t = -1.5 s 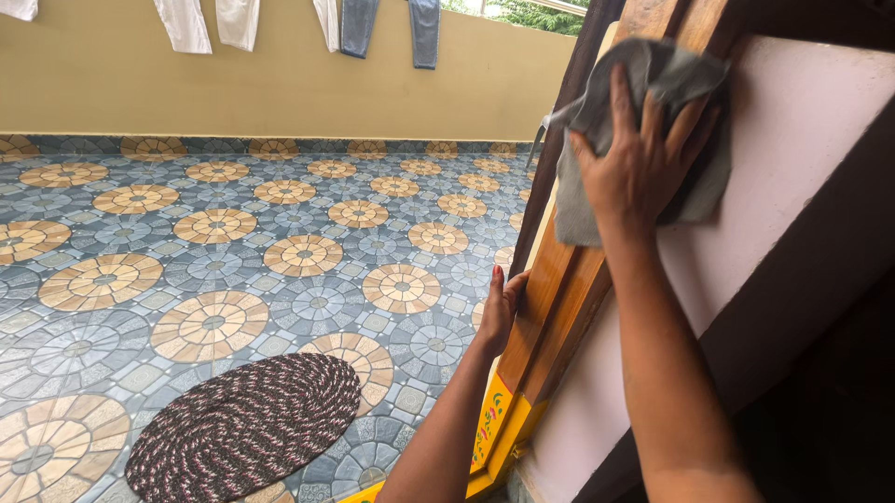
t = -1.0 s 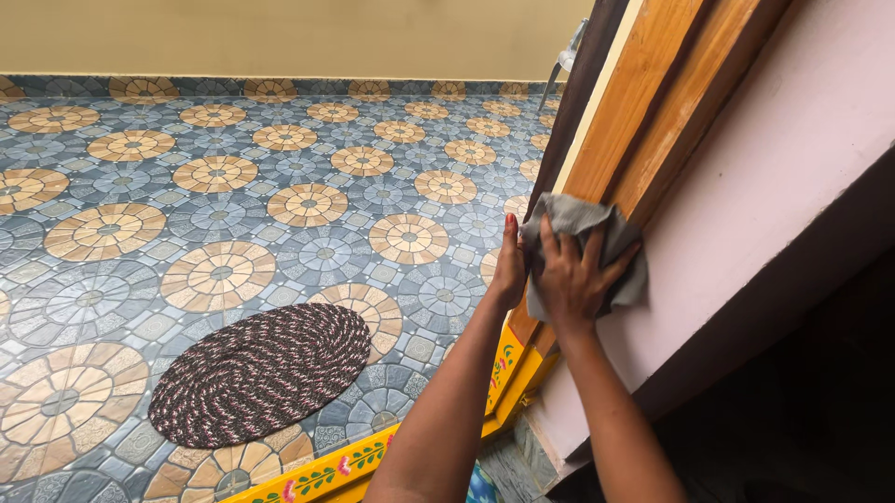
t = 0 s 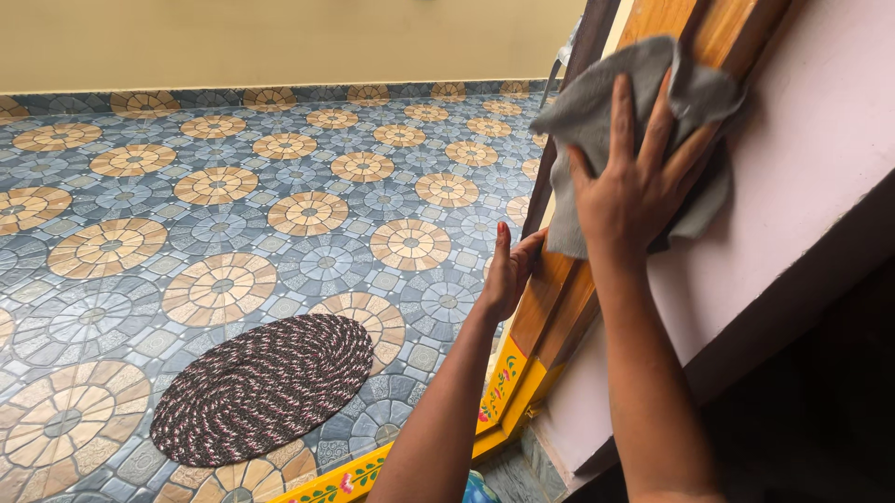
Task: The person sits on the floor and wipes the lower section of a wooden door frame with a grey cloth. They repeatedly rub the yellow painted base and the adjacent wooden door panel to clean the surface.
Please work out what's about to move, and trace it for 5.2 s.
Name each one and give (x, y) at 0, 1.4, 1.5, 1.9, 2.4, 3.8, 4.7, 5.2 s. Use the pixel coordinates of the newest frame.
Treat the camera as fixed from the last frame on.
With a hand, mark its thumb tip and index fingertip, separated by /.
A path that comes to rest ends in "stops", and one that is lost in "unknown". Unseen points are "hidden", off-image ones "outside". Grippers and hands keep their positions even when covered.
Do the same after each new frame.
grey cloth: (640, 144) (606, 191) (590, 226) (525, 368) (578, 221) (526, 334) (432, 429) outside
left hand: (499, 227)/(557, 230) (652, 225)/(601, 129) (631, 266)/(591, 178) (558, 391)/(521, 323) (595, 219)/(585, 187) (564, 367)/(520, 299) (436, 465)/(422, 407) outside/(250, 493)
right hand: (562, 152)/(622, 81) (602, 343)/(606, 330) (605, 347)/(609, 336) (593, 347)/(591, 337) (577, 342)/(595, 328) (561, 354)/(596, 329) (449, 459)/(439, 425) (297, 488)/(289, 456)

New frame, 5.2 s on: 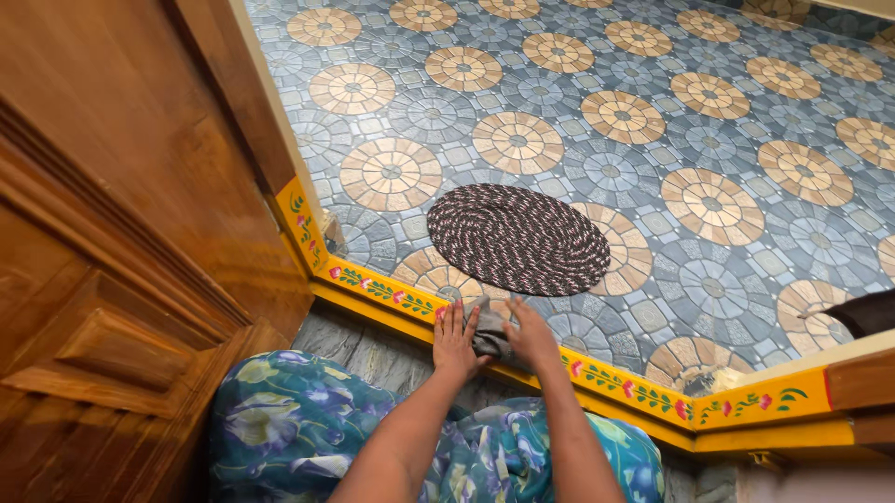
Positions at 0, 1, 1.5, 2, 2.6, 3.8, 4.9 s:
grey cloth: (489, 330) (469, 324) (453, 342) (443, 331) (388, 285) (447, 315) (348, 272)
left hand: (493, 362)/(477, 305) (434, 323)/(424, 320) (448, 333)/(435, 313) (459, 334)/(459, 305) (411, 267)/(400, 262) (478, 321)/(478, 300) (427, 251)/(388, 229)
right hand: (505, 326)/(510, 302) (498, 322)/(515, 300) (509, 309)/(533, 287) (458, 333)/(464, 304) (459, 331)/(465, 298) (460, 316)/(462, 295) (320, 277)/(336, 246)

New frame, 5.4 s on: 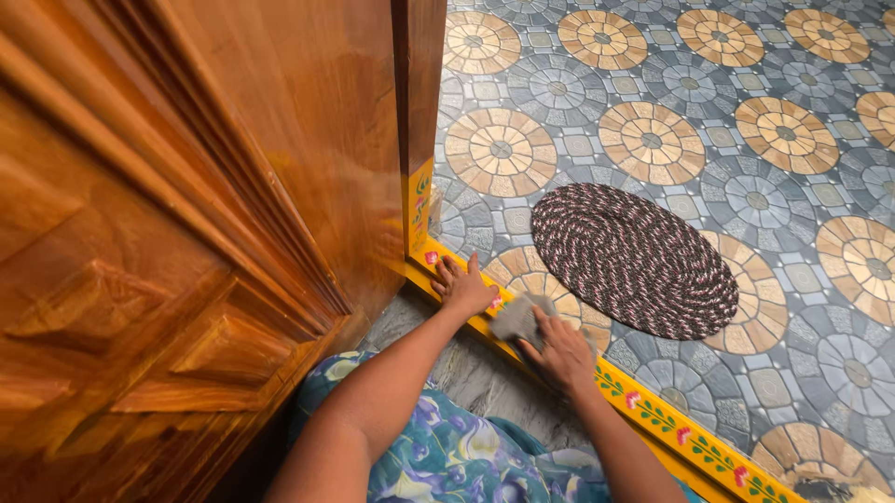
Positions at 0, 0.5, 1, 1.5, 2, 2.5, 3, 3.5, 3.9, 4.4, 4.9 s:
grey cloth: (531, 324) (527, 330) (415, 270) (656, 443) (523, 322) (503, 311) (643, 415) (487, 311) (658, 420) (723, 448) (716, 459)
left hand: (499, 289)/(471, 253) (514, 282)/(488, 245) (496, 272)/(476, 229) (494, 314)/(484, 274) (522, 303)/(502, 261) (514, 296)/(494, 259) (509, 319)/(500, 284) (510, 317)/(508, 271) (578, 379)/(587, 328) (640, 402)/(647, 356) (703, 468)/(740, 431)
right hand: (522, 343)/(538, 306) (514, 351)/(530, 306) (406, 292)/(413, 252) (638, 449)/(644, 397) (506, 351)/(504, 318) (463, 313)/(464, 284) (630, 441)/(613, 395) (473, 347)/(475, 307) (652, 470)/(634, 408) (690, 458)/(704, 414) (678, 465)/(689, 433)

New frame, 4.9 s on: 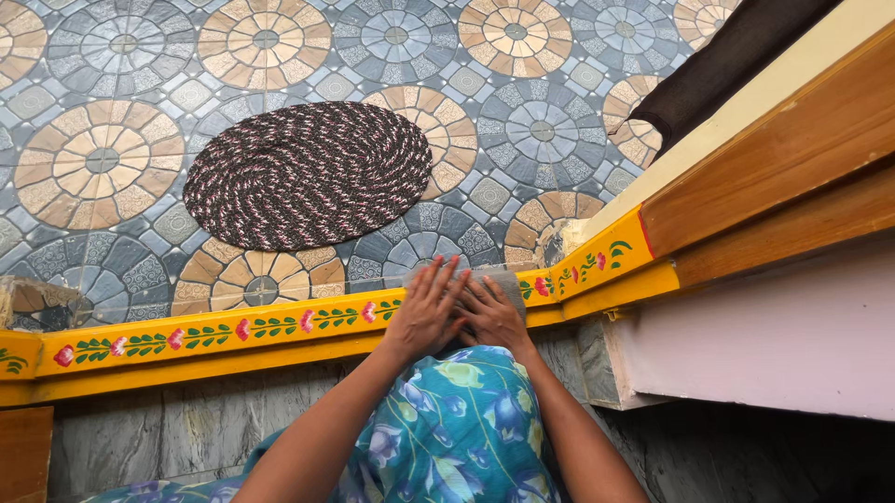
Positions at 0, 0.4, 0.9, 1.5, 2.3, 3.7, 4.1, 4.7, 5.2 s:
grey cloth: (471, 300) (522, 290) (399, 313) (160, 339) (298, 341) (204, 350) (269, 345) (106, 369) (276, 336)
left hand: (466, 318)/(464, 268) (513, 320)/(521, 271) (389, 345)/(381, 293) (140, 320)/(126, 299) (302, 379)/(255, 323) (259, 321)/(238, 315) (320, 326)/(299, 315) (138, 333)/(121, 332) (323, 311)/(300, 297)
right hand: (457, 327)/(445, 296) (508, 322)/(503, 284) (414, 357)/(383, 313) (110, 377)/(100, 348) (304, 369)/(292, 356) (317, 294)/(333, 297) (339, 292)/(339, 293) (311, 298)/(326, 299) (319, 293)/(323, 285)

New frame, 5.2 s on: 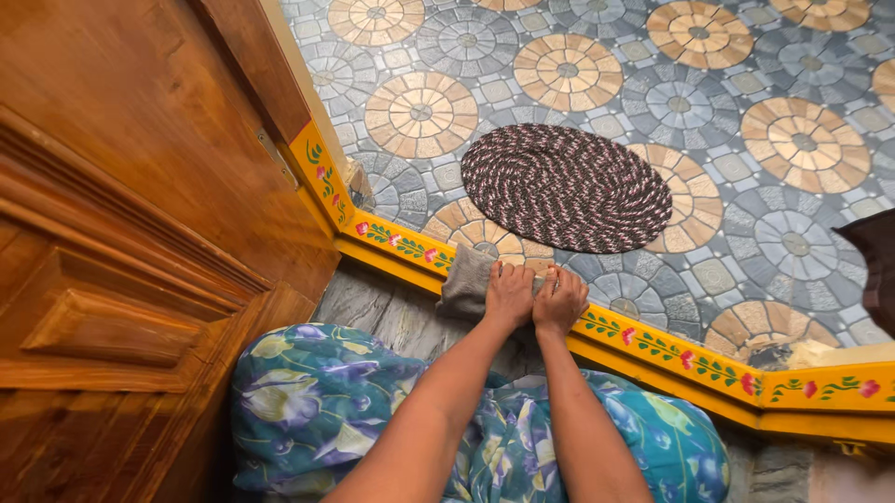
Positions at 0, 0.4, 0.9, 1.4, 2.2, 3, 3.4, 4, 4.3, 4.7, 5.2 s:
grey cloth: (489, 285) (495, 295) (495, 295) (495, 295) (495, 295) (440, 256) (379, 244) (551, 303) (511, 283) (395, 240) (481, 294)
left hand: (541, 286)/(528, 266) outside/(647, 484) outside outside (610, 478)/(717, 446) (502, 246)/(457, 215) (479, 231)/(436, 200) (465, 283)/(472, 242) (473, 272)/(478, 235) (471, 241)/(473, 219) (479, 299)/(478, 255)
right hand: (552, 270)/(553, 267) (554, 270)/(551, 264) (552, 268)/(548, 264) (550, 266)/(545, 261) (559, 262)/(554, 256) (437, 259)/(430, 227) (359, 245)/(370, 205) (534, 307)/(542, 266) (494, 301)/(485, 273) (376, 249)/(367, 214) (465, 310)/(466, 277)

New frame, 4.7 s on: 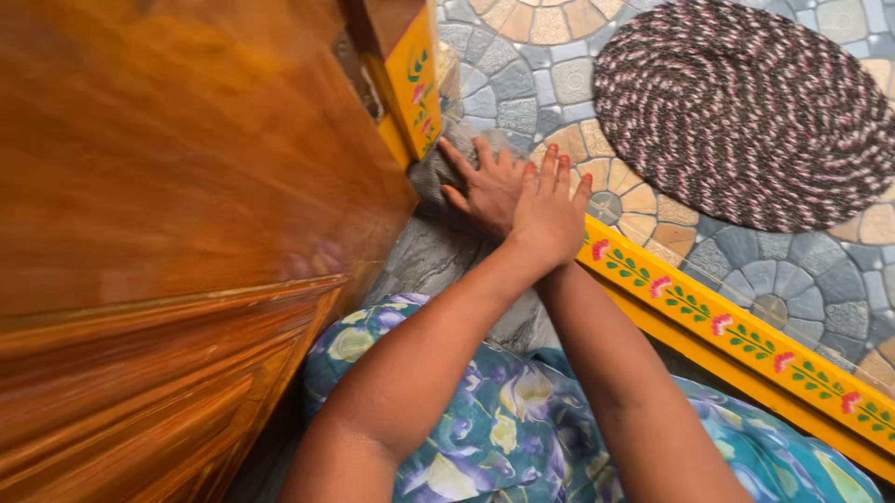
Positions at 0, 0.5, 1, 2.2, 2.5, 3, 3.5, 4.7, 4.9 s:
grey cloth: (464, 177) (557, 261) (608, 291) (750, 366) (559, 239) (524, 226) (615, 305) (792, 402) (733, 358)
left hand: (578, 208)/(584, 174) (565, 281)/(576, 223) (575, 280)/(572, 224) (616, 336)/(620, 269) (646, 317)/(660, 251) (583, 251)/(580, 201) (640, 372)/(669, 304) (798, 452)/(854, 421) (738, 416)/(783, 373)
right hand: (443, 193)/(439, 142) (542, 289)/(552, 247) (587, 314)/(605, 262) (750, 397)/(742, 348) (561, 264)/(572, 220) (524, 250)/(524, 213) (665, 371)/(650, 343) (826, 450)/(858, 397) (762, 402)/(780, 364)

